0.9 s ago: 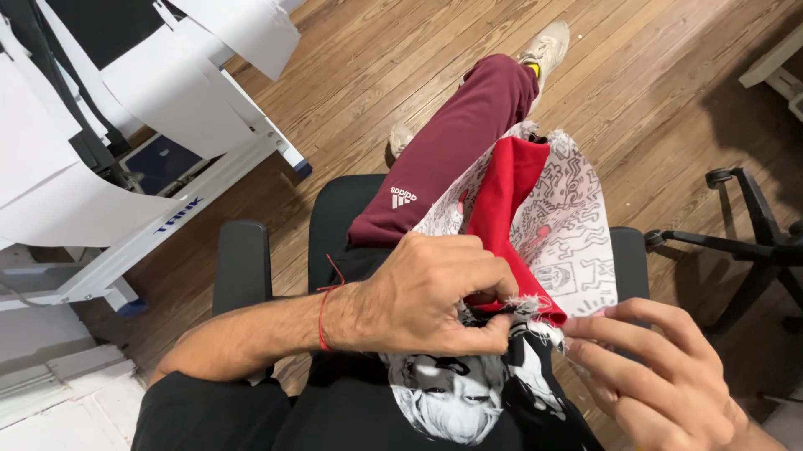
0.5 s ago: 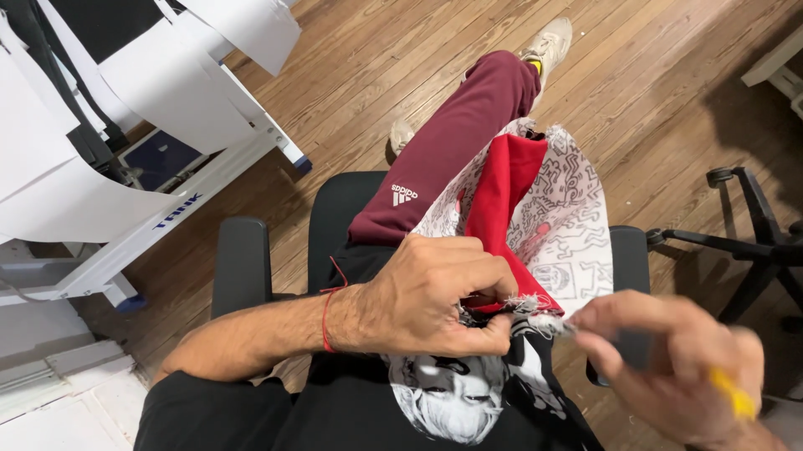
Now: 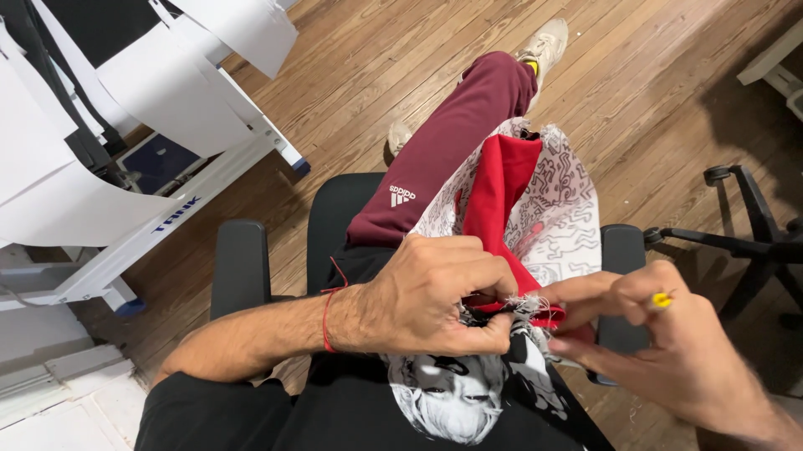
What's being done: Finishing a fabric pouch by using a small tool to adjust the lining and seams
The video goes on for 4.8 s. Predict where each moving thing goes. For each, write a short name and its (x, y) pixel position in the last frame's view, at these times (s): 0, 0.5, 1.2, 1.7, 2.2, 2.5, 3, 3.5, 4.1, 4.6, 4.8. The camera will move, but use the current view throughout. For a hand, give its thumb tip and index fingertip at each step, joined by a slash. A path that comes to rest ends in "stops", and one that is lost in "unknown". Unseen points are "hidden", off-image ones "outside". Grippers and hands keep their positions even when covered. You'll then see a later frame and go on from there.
patterned fabric pouch with red lining: (517, 232) (523, 238) (538, 253) (541, 250) (509, 235) (489, 227) (424, 204) (391, 198) (391, 206) (392, 210) (395, 214)
yellow seam ripper: (660, 301) (658, 290) (715, 228) (715, 225) (669, 145) (659, 126) (556, 5) (434, 23) (425, 30) (438, 32) (440, 35)
left hand: (505, 310)/(499, 299) (522, 306)/(514, 290) (515, 292)/(537, 256) (517, 267)/(535, 236) (498, 246)/(485, 191) (493, 260)/(473, 187) (430, 187)/(397, 101) (393, 178)/(357, 121) (390, 192)/(356, 132) (391, 202)/(361, 143) (396, 210)/(367, 148)
right hand: (554, 344)/(641, 314) (538, 357)/(622, 299) (587, 316)/(662, 272) (585, 309)/(664, 267) (558, 251)/(625, 195) (551, 247)/(623, 180) (490, 168)/(525, 74) (441, 160)/(438, 82) (443, 167)/(431, 87) (443, 171)/(456, 92) (447, 174)/(454, 95)

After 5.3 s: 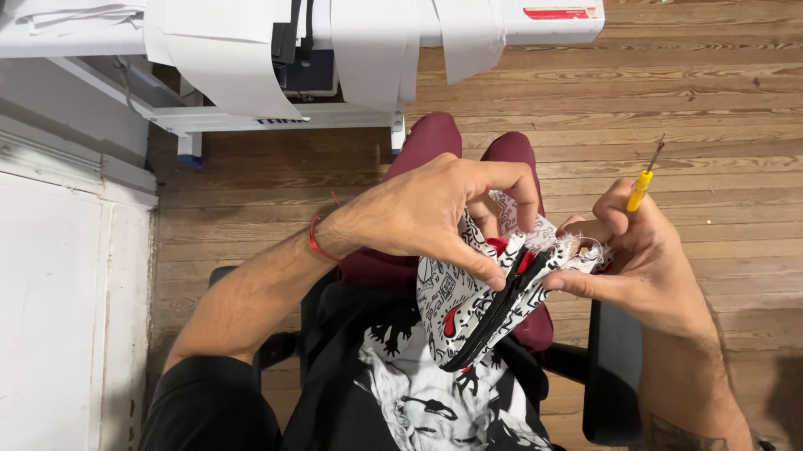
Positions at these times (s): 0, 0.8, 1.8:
yellow seam ripper: (645, 178) (659, 198) (683, 251)
left hand: (506, 296)/(524, 230) (510, 302)/(528, 238) (517, 299)/(522, 267)
right hand: (549, 285)/(612, 229) (552, 298)/(630, 254) (554, 320)/(633, 286)

